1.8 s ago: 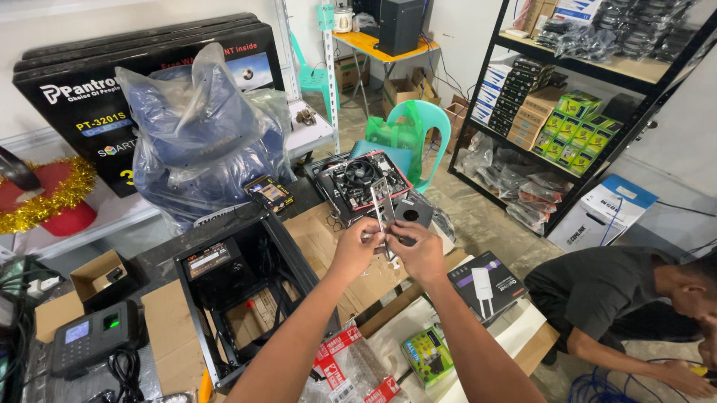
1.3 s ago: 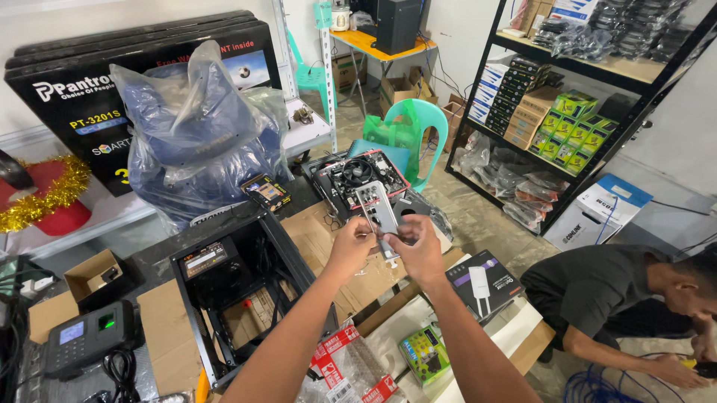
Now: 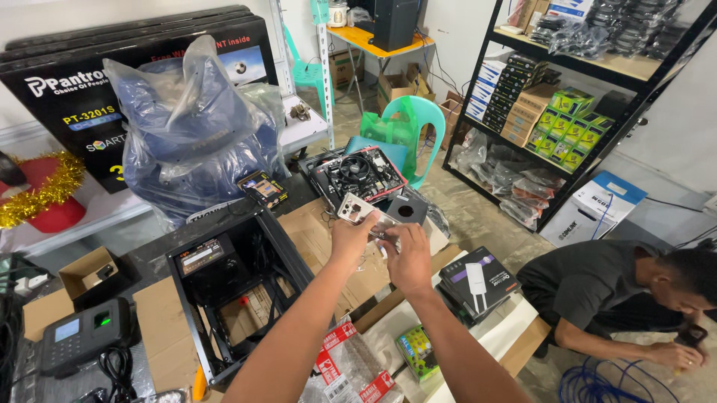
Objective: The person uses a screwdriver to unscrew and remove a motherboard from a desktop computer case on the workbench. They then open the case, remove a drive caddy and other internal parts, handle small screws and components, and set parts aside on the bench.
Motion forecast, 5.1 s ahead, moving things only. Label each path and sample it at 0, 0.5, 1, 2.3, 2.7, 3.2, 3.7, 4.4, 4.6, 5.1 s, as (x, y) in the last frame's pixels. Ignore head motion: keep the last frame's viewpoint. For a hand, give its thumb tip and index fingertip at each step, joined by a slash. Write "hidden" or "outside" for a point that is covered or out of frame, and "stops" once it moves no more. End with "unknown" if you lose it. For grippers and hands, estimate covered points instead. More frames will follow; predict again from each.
silver metal I/O shield plate: (366, 217) (371, 219) (370, 225) (390, 228) (394, 229) (471, 261) outside outside outside (532, 305)
left hand: (376, 215)/(377, 215) (381, 220)/(380, 222) (381, 225)/(379, 224) (399, 227)/(397, 227) (403, 229)/(398, 233) (482, 262)/(466, 267) outside outside outside (546, 304)/(538, 296)
right hand: (382, 243)/(389, 232) (389, 238)/(391, 236) (391, 250)/(392, 246) (413, 246)/(412, 244) (417, 247)/(417, 246) (496, 278)/(502, 283) outside outside outside (565, 326)/(560, 321)

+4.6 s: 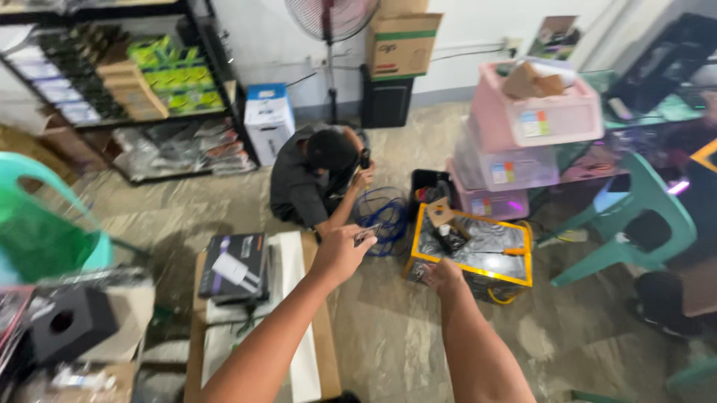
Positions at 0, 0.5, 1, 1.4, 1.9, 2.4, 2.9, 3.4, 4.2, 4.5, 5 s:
silver metal I/O shield plate: (366, 234) (247, 266) outside outside outside outside outside outside outside outside outside
left hand: (375, 238)/(368, 235) (249, 259)/(243, 256) outside outside outside outside outside outside outside outside outside
right hand: (430, 256)/(423, 254) (277, 254)/(274, 253) outside outside outside outside outside outside outside outside outside

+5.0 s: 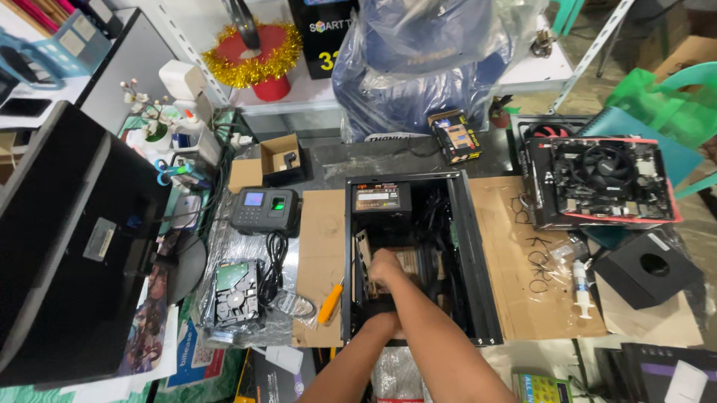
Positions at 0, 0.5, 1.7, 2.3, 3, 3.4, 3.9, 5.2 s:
silver metal I/O shield plate: (365, 263) (357, 268) (356, 268) (354, 268) (355, 272) stops
left hand: (429, 327)/(433, 323) (337, 234)/(334, 225) (339, 242)/(343, 235) (339, 242)/(341, 236) (338, 243)/(341, 233) (334, 244)/(336, 246) (334, 245)/(338, 241) (343, 251)/(353, 258)
right hand: (374, 273)/(376, 269) (360, 272)/(363, 266) (356, 266)/(363, 260) (351, 264)/(359, 261) (354, 265)/(346, 253) (345, 268)/(338, 259) (354, 261)/(347, 249) (355, 261)/(353, 257)

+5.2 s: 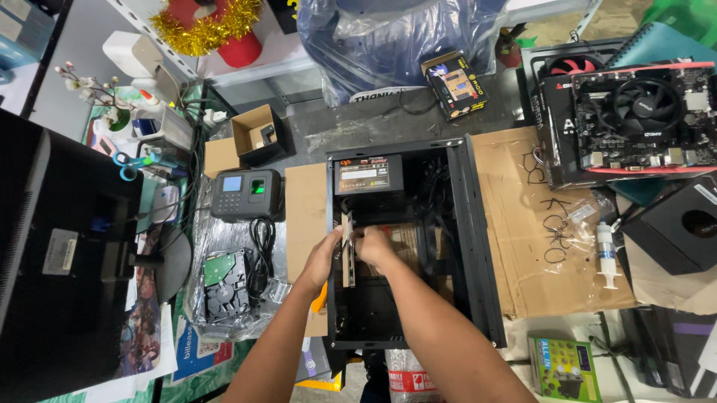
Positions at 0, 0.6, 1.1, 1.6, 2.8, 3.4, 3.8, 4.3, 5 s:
open black computer case: (409, 241) (409, 241) (409, 241) (409, 241) (409, 241) (407, 242) (424, 237) (410, 238) (406, 239)
flat black case cable: (431, 257) (431, 257) (431, 257) (431, 257) (431, 257) (470, 272) (472, 281) (480, 272) (480, 272)
left hand: (337, 230)/(351, 235) (339, 227)/(351, 231) (338, 227)/(352, 232) (340, 226)/(337, 219) (341, 219)/(339, 220) (352, 216)/(351, 212) (359, 215)/(352, 212) (343, 204)/(348, 214) (341, 256)/(344, 250)
right hand: (353, 236)/(351, 231) (354, 237)/(355, 233) (346, 233)/(351, 234) (342, 238)/(334, 231) (341, 263)/(339, 269) (461, 306)/(465, 281) (455, 298)/(461, 291) (422, 282)/(439, 288) (343, 284)/(341, 289)

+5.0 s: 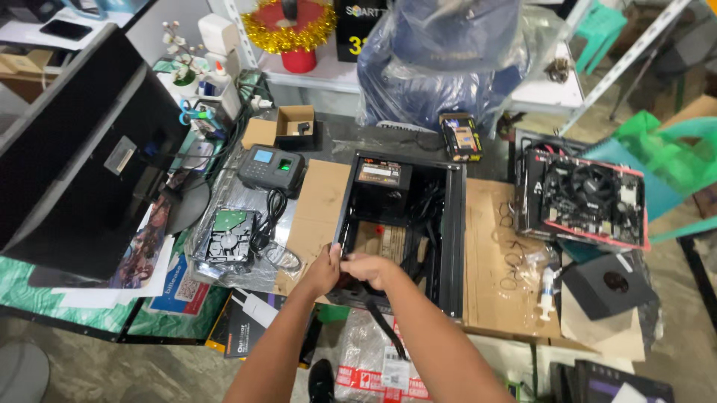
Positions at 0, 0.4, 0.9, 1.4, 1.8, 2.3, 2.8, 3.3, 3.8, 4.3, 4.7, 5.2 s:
small clear plastic screw bag: hidden hidden (368, 250) (388, 238) (349, 251) (345, 262) (325, 239) (324, 247) (328, 250) (326, 259) (334, 254) (319, 254)
coiled cable in clear bag: (282, 259) (282, 259) (282, 259) (282, 259) (278, 260) (272, 266) hidden hidden hidden hidden (269, 270) (269, 270)
left hand: (339, 241)/(339, 241) (329, 245)/(328, 255) (341, 245)/(339, 250) (353, 251)/(352, 248) (317, 274)/(319, 253) (273, 302)/(287, 286) (322, 235)/(328, 231) (321, 243)/(328, 237) (324, 235)/(331, 239) (323, 248)/(329, 246) (327, 240)/(330, 238) (330, 253)/(322, 246)
right hand: (332, 266)/(327, 272) (321, 273)/(321, 268) (372, 242)/(375, 242) (395, 228)/(388, 230) (354, 244)/(354, 244) (348, 257)/(348, 258) (332, 230)/(331, 230) (338, 233)/(334, 238) (337, 244)/(341, 239) (329, 250)/(337, 255) (341, 241)/(337, 248) (347, 256)/(344, 262)

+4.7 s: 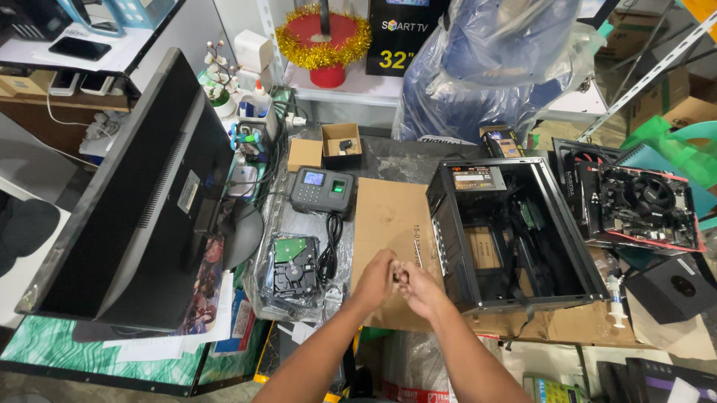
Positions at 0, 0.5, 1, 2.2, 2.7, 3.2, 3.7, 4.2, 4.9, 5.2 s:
small clear plastic screw bag: (398, 275) (375, 275) (383, 277) (392, 268) (389, 264) (395, 261) (399, 262) (401, 257) (398, 262) (398, 263)
bunch of small dark screws: hidden hidden hidden (396, 276) (400, 273) (401, 273) (406, 272) stops
left hand: (392, 262)/(395, 260) (387, 273)/(377, 266) (389, 286)/(389, 273) (392, 264)/(390, 259) (390, 273)/(392, 265) (395, 263)/(396, 257) (402, 266)/(408, 260) (403, 265)/(405, 259) (403, 270)/(400, 264) (400, 269)/(403, 264)
right hand: (400, 261)/(397, 268) (402, 275)/(398, 281) (401, 271)/(395, 280) (402, 256)/(391, 258) (404, 250)/(397, 254) (406, 254)/(397, 254) (409, 249)/(402, 249) (408, 250)/(402, 249) (413, 251)/(401, 251) (414, 252)/(402, 252)

